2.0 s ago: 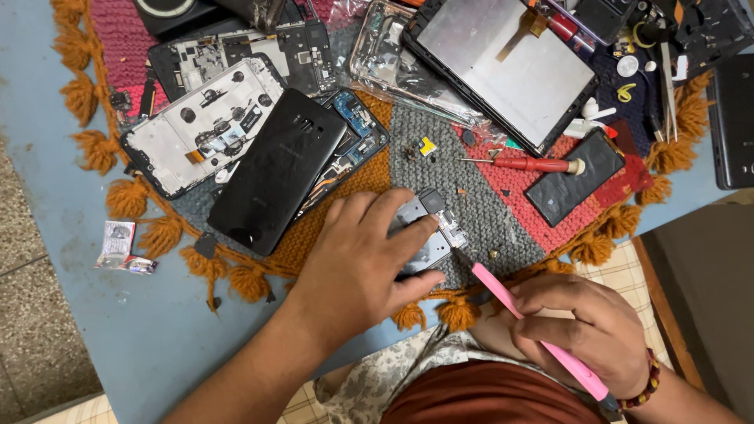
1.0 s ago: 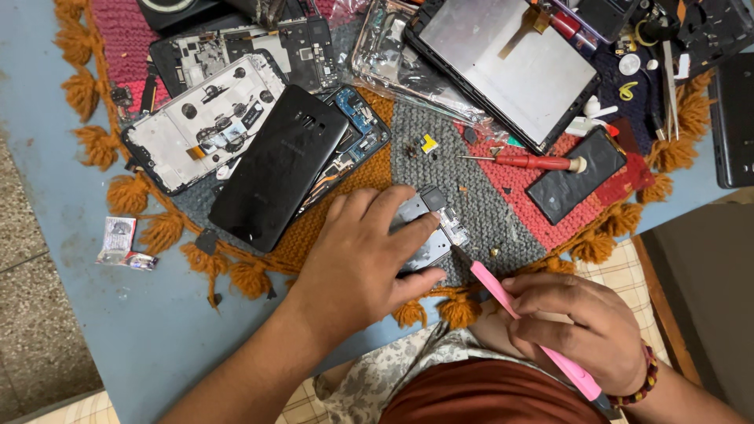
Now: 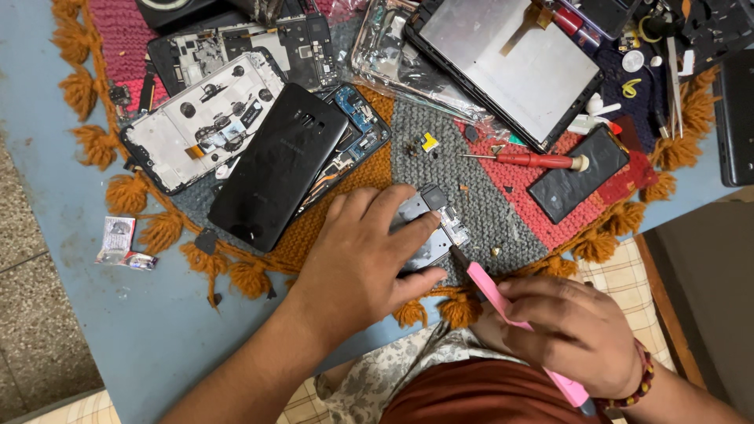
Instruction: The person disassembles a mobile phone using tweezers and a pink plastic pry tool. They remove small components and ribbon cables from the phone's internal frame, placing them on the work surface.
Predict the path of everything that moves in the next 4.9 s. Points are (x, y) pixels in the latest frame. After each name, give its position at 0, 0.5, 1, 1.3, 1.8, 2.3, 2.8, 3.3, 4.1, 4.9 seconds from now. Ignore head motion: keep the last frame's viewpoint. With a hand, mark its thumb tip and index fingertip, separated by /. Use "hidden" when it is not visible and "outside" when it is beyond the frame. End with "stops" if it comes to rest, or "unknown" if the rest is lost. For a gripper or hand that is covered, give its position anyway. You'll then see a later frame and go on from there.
pink utility knife: (525, 331) (520, 333) (524, 331) (494, 334) (501, 336) (534, 313) (525, 321) (507, 329) (517, 309) (515, 256)
left hand: (444, 279)/(432, 218) (442, 279)/(431, 218) (445, 278)/(432, 217) (443, 278)/(433, 218) (442, 277)/(431, 217) (442, 278)/(432, 218) (442, 277)/(431, 217) (440, 277)/(429, 218) (442, 278)/(432, 217) (441, 278)/(430, 200)
right hand: (509, 348)/(508, 332) (510, 350)/(505, 332) (492, 325)/(507, 327) (475, 343)/(480, 335) (473, 330)/(478, 320) (499, 298)/(512, 293) (488, 304)/(504, 297) (470, 307)/(484, 306) (487, 295)/(492, 291) (469, 243)/(485, 225)

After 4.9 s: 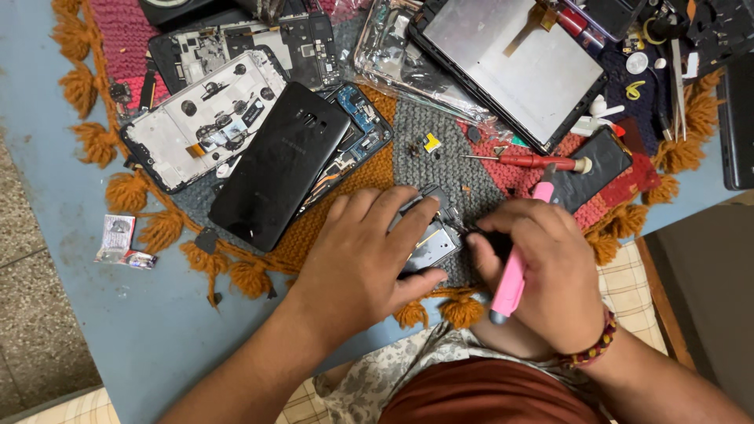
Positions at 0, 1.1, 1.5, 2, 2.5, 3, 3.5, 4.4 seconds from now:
pink utility knife: (518, 257) (611, 259) (609, 260) (603, 246) (627, 257) (628, 236) (619, 226) (615, 248)
phone internal frame with silver plate: (419, 241) (438, 251) (430, 251) (428, 255) (429, 253) (422, 243) (420, 239) (418, 239)
left hand: (444, 278)/(434, 200) (451, 297)/(463, 227) (449, 291)/(477, 246) (445, 281)/(482, 252) (448, 282)/(485, 261) (445, 285)/(477, 256) (447, 283)/(474, 252) (444, 285)/(459, 264)
right hand: (472, 243)/(488, 225) (575, 248)/(575, 242) (562, 246)/(573, 244) (562, 238)/(572, 238) (569, 254)/(591, 249) (546, 238)/(577, 238) (546, 231)/(574, 226) (539, 245)/(569, 239)

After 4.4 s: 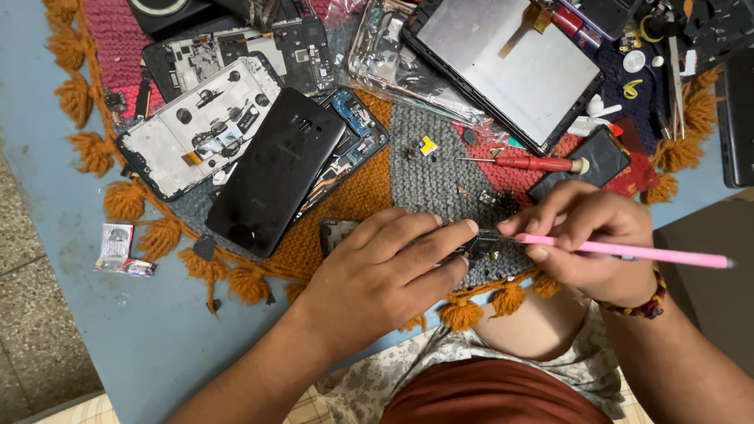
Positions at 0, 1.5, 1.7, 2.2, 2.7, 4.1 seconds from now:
pink utility knife: (613, 250) (591, 259) (596, 261) (586, 282) (569, 278) (518, 276)
left hand: (441, 287)/(456, 266) (442, 285)/(458, 205) (443, 283)/(439, 191) (443, 277)/(421, 185) (446, 281)/(424, 191) (437, 267)/(431, 193)
right hand: (537, 247)/(567, 241) (528, 250)/(547, 252) (526, 241)/(543, 241) (512, 245)/(537, 238) (498, 242)/(514, 237) (447, 233)/(466, 227)

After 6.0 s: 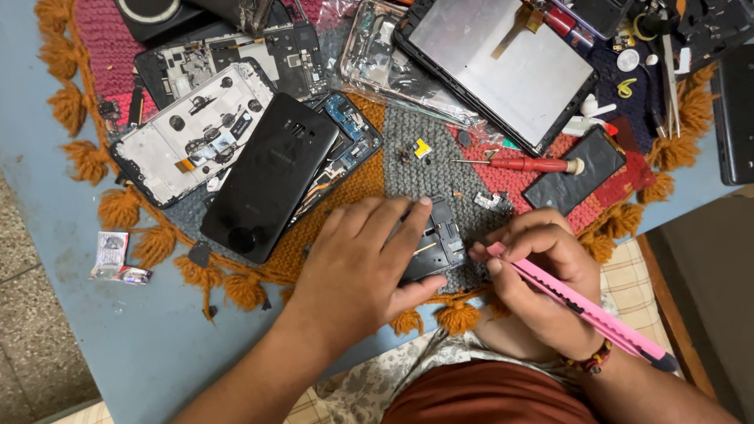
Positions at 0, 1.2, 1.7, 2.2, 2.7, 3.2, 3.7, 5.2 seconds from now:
pink utility knife: (571, 302) (565, 311) (551, 327) (544, 332) (507, 346) (546, 331) (572, 298) (552, 320)
left hand: (442, 282)/(424, 204) (443, 282)/(413, 215) stops
right hand: (495, 264)/(506, 260) (496, 282)/(516, 275) (487, 297)/(505, 296) (488, 309)/(501, 300) (475, 336)/(477, 320) (483, 309)/(488, 305) (503, 297)/(509, 290) (496, 309)/(503, 301)

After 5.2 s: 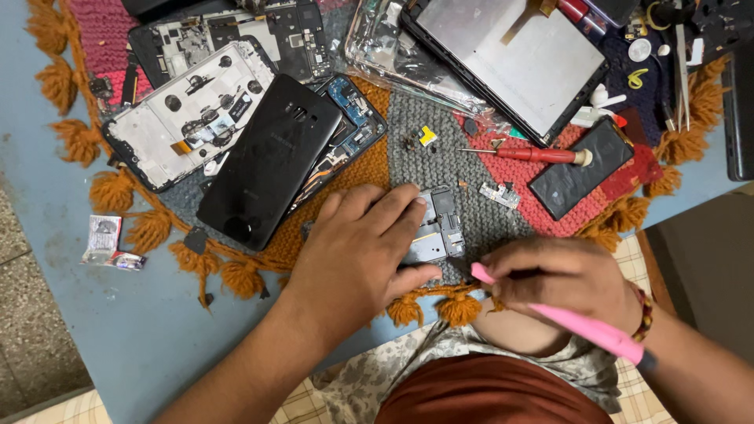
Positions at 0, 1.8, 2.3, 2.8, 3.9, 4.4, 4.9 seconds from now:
pink utility knife: (557, 314) (502, 336) (537, 331) (567, 310) (637, 275) (641, 271) (601, 271)
phone internal frame with silver plate: (417, 236) (421, 236) (418, 237) (420, 235) (404, 229) stops
left hand: (436, 275)/(419, 206) (440, 274)/(419, 204) (441, 273)/(428, 204) (442, 275)/(430, 207) (432, 260)/(460, 228) (434, 272)/(461, 241) (437, 263)/(461, 214)
right hand: (500, 302)/(508, 294) (470, 321)/(475, 311) (478, 302)/(491, 291) (496, 287)/(512, 280) (568, 258)/(576, 253) (546, 257)/(568, 246) (518, 246)/(533, 239)

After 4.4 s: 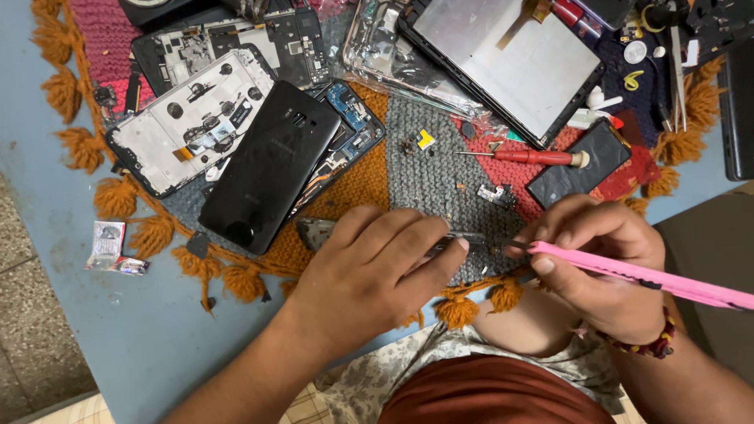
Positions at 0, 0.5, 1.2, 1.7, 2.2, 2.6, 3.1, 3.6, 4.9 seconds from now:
pink utility knife: (636, 273) (596, 274) (615, 299) (610, 288) (596, 249) (627, 266) (517, 283) (515, 283) (551, 262)
phone internal frame with silver plate: (398, 237) (402, 235) (423, 259) (421, 258) (418, 252) (414, 239) (412, 240) (412, 243) (416, 248)
left hand: (430, 276)/(456, 245) (434, 267)/(456, 219) (455, 298)/(445, 215) (461, 302)/(444, 217) (454, 293)/(445, 202) (444, 278)/(431, 186) (440, 281)/(427, 189) (439, 285)/(431, 191) (442, 287)/(444, 196)
right hand: (542, 260)/(563, 249) (514, 250)/(529, 242) (538, 277)/(556, 272) (531, 274)/(545, 271) (532, 238)/(539, 236) (545, 220)/(547, 213) (462, 270)/(462, 192) (460, 254)/(459, 197) (474, 229)/(467, 208)

